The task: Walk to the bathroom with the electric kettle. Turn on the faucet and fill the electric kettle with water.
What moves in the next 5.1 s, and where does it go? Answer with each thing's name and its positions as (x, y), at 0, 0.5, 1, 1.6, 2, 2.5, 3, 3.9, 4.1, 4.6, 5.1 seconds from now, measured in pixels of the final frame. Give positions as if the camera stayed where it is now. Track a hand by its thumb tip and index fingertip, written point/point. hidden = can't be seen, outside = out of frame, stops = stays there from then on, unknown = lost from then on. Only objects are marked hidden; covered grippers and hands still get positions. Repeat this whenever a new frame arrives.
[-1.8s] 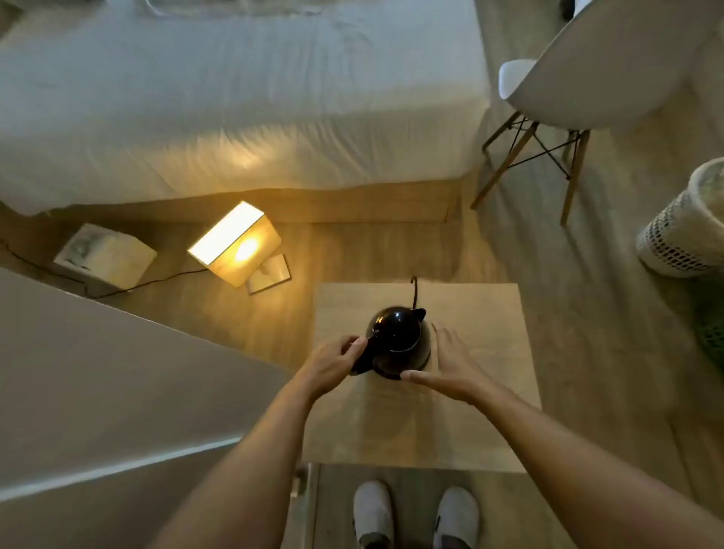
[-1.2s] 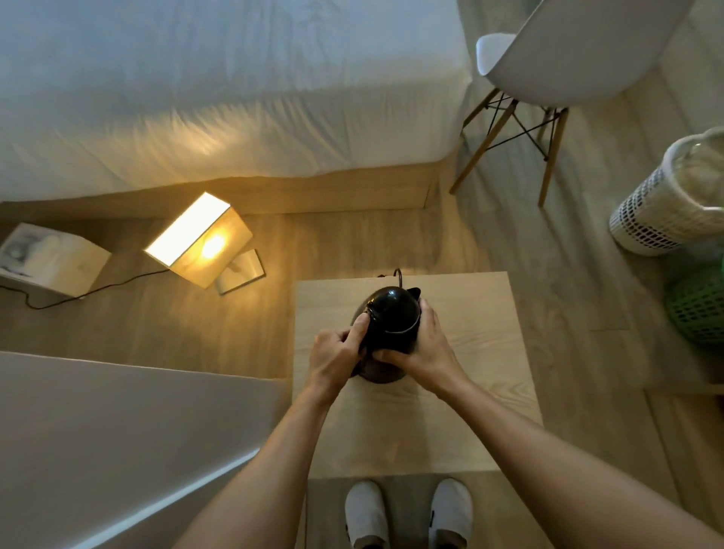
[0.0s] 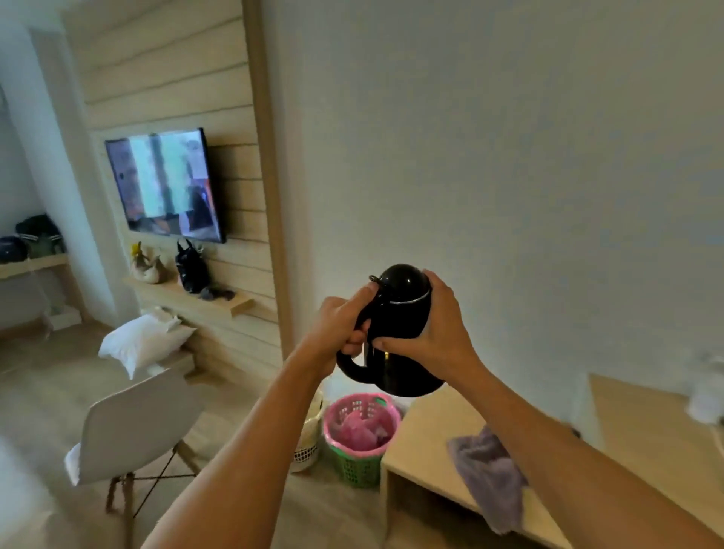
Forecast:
black electric kettle: (402, 331) outside hidden hidden hidden hidden hidden hidden hidden hidden hidden
left hand: (376, 285)/(369, 323) outside/(714, 317) unknown
right hand: (375, 343)/(413, 275) (708, 336)/outside unknown

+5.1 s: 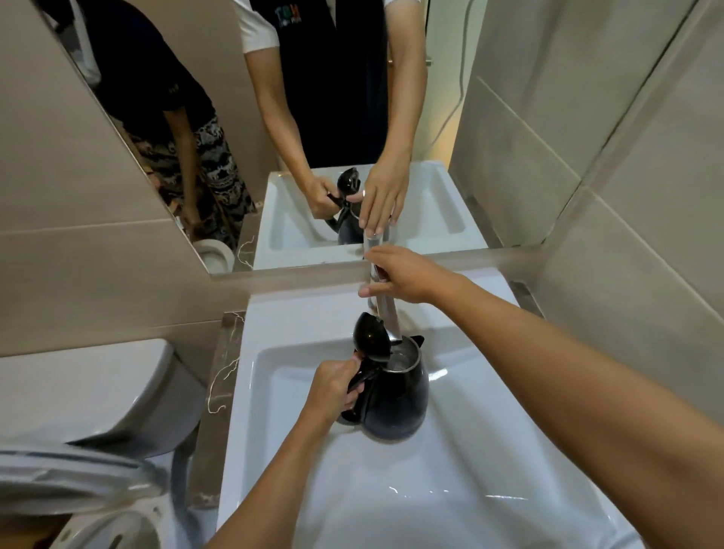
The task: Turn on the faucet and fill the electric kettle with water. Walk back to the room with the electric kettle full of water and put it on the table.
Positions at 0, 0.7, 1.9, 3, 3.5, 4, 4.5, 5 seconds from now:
black electric kettle: (394, 388) (392, 390) (363, 462) hidden hidden hidden hidden hidden
chrome faucet lever: (379, 269) (380, 273) (392, 289) hidden hidden hidden hidden hidden
left hand: (358, 356)/(354, 388) (358, 352)/(354, 385) (320, 415)/(319, 473) unknown
right hand: (361, 292)/(379, 273) (358, 294)/(366, 253) (370, 474)/(395, 383) unknown

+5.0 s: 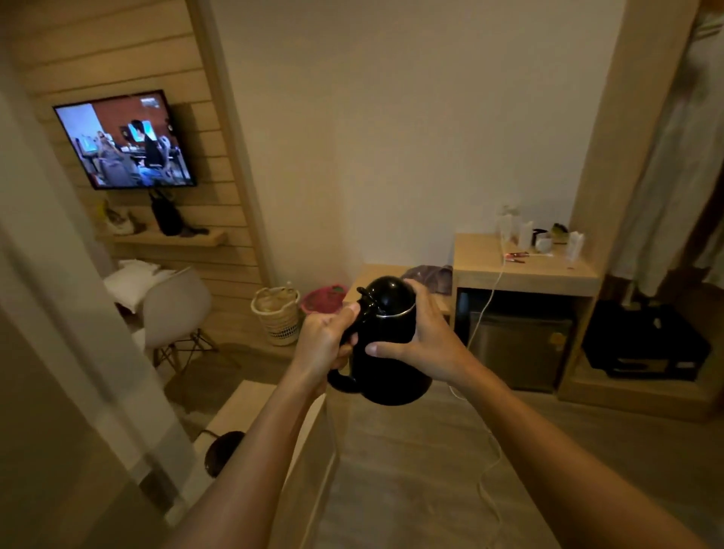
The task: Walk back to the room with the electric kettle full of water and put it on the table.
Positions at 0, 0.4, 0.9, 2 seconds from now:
black electric kettle: (389, 341) (324, 296) (253, 301) (213, 420)
left hand: (354, 304)/(355, 342) (299, 279)/(303, 300) (230, 293)/(238, 307) (199, 422)/(206, 431)
right hand: (365, 347)/(395, 281) (309, 302)/(324, 264) (245, 310)/(237, 282) (215, 433)/(203, 410)

